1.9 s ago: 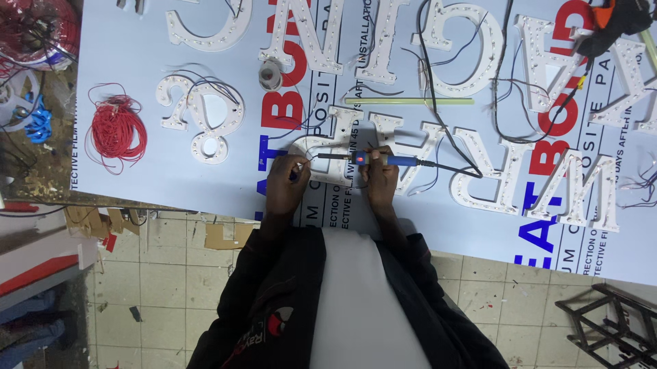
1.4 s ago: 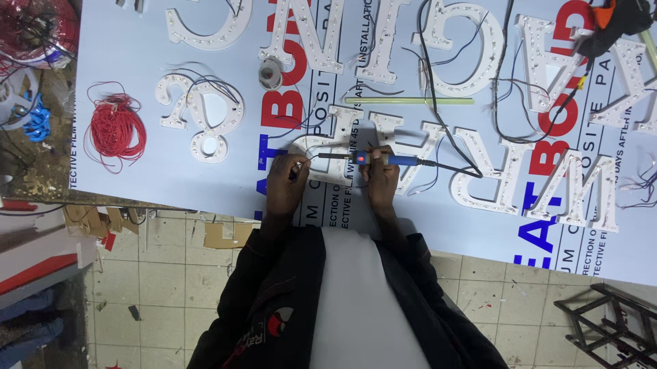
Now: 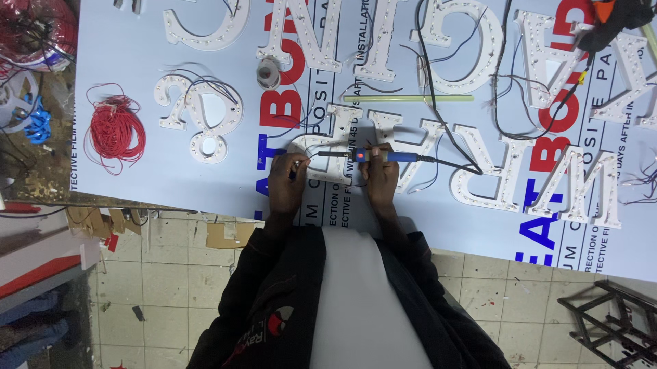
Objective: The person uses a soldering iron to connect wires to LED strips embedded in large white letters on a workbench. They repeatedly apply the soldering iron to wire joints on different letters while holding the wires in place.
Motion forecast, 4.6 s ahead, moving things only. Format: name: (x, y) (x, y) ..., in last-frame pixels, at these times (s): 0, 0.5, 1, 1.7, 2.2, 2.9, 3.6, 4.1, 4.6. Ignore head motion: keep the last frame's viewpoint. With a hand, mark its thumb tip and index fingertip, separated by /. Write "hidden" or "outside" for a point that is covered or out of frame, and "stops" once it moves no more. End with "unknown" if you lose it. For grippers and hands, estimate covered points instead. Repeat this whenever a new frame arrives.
blue soldering iron: (364, 155) (366, 155) (365, 155) (367, 155) (391, 158) (395, 168) (385, 189) (381, 176) (380, 175)
left hand: (306, 161)/(306, 159) (308, 160)/(307, 160) (309, 161)/(305, 159) (307, 162)/(306, 160) (313, 140)/(316, 139) (357, 126)/(355, 129) (335, 134)/(352, 129) (346, 141)/(352, 132) (357, 139)/(354, 126)
right hand: (378, 147)/(365, 152) (381, 147)/(367, 149) (378, 147)/(367, 152) (381, 147)/(367, 149) (402, 154)/(399, 159) (408, 163)/(401, 171) (400, 186)/(384, 191) (395, 176)/(381, 177) (394, 175)/(384, 175)

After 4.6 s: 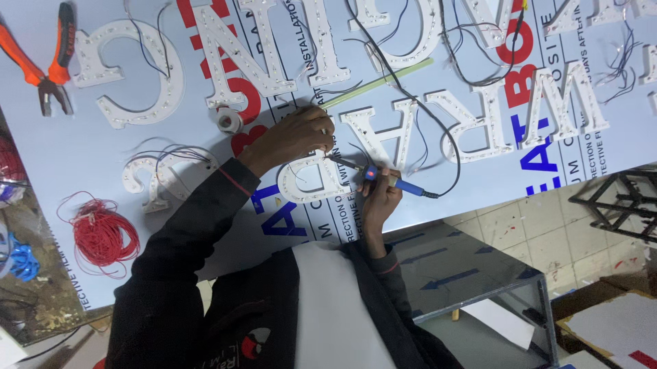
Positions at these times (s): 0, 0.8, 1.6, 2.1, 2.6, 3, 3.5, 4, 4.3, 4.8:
left hand: (340, 154)/(331, 142) (341, 152)/(335, 133) (341, 150)/(341, 124) (341, 149)/(340, 124) (339, 149)/(338, 124) (340, 150)/(339, 126) (338, 150)/(338, 126) (337, 152)/(338, 128) (338, 158)/(339, 135) (338, 157)/(339, 134)

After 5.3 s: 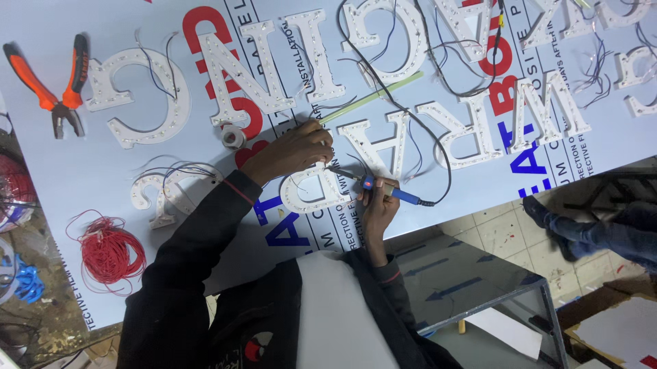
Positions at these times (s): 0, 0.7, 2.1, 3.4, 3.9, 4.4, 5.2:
blue soldering iron: (371, 183) (373, 182) (370, 181) (381, 188) (384, 188) (384, 186) (347, 179)
left hand: (338, 162)/(334, 145) (339, 162)/(336, 144) (337, 162)/(336, 147) (339, 164)/(336, 154) (334, 164)/(326, 160) (271, 143)/(268, 144) (298, 191)/(304, 190)
right hand: (382, 180)/(375, 182) (385, 180)/(375, 180) (382, 180)/(373, 180) (398, 185)/(384, 181) (398, 185)/(387, 186) (400, 184)/(388, 184) (332, 199)/(350, 188)

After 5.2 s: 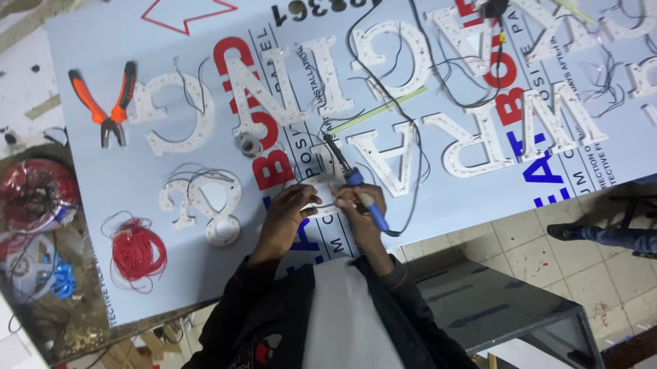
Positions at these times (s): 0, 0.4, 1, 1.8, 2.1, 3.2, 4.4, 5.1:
blue soldering iron: (354, 179) (350, 187) (356, 195) (362, 191) (367, 187) (378, 193) stops
short dark wire: (320, 206) (322, 207) (332, 207) (344, 207) (346, 204) (319, 133) stops
left hand: (308, 190)/(313, 190) (315, 189)/(322, 189) (236, 200)/(211, 211) (342, 205)/(343, 202) (340, 204)/(345, 201) (334, 171)/(334, 167) stops
right hand: (339, 198)/(357, 187) (337, 203)/(354, 197) (339, 214)/(356, 206) (347, 207)/(361, 200) (352, 202)/(365, 194) (392, 189)/(386, 190) (387, 188)/(381, 188) (386, 188)/(381, 187)

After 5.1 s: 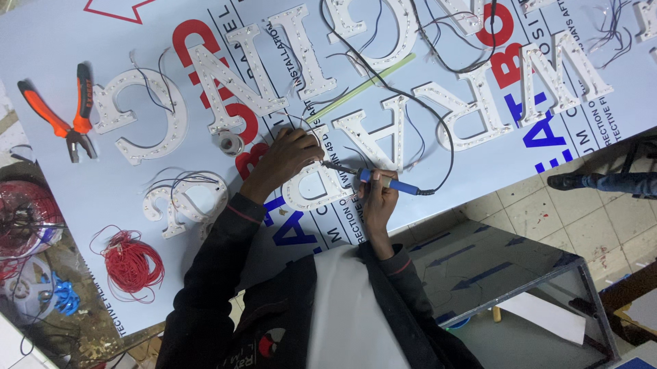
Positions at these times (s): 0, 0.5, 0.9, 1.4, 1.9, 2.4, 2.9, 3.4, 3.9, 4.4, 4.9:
blue soldering iron: (368, 176) (369, 175) (368, 175) (368, 174) (367, 178) (369, 176) (369, 176) (369, 175) (369, 175) (376, 174) (388, 179)
right hand: (378, 174)/(373, 173) (379, 171)/(373, 169) (379, 172)/(373, 171) (379, 171)/(373, 169) (378, 175)/(370, 179) (378, 173)/(373, 170) (378, 174)/(373, 170) (380, 173)/(373, 170) (380, 174)/(374, 171) (392, 173)/(380, 170) (404, 176)/(392, 175)

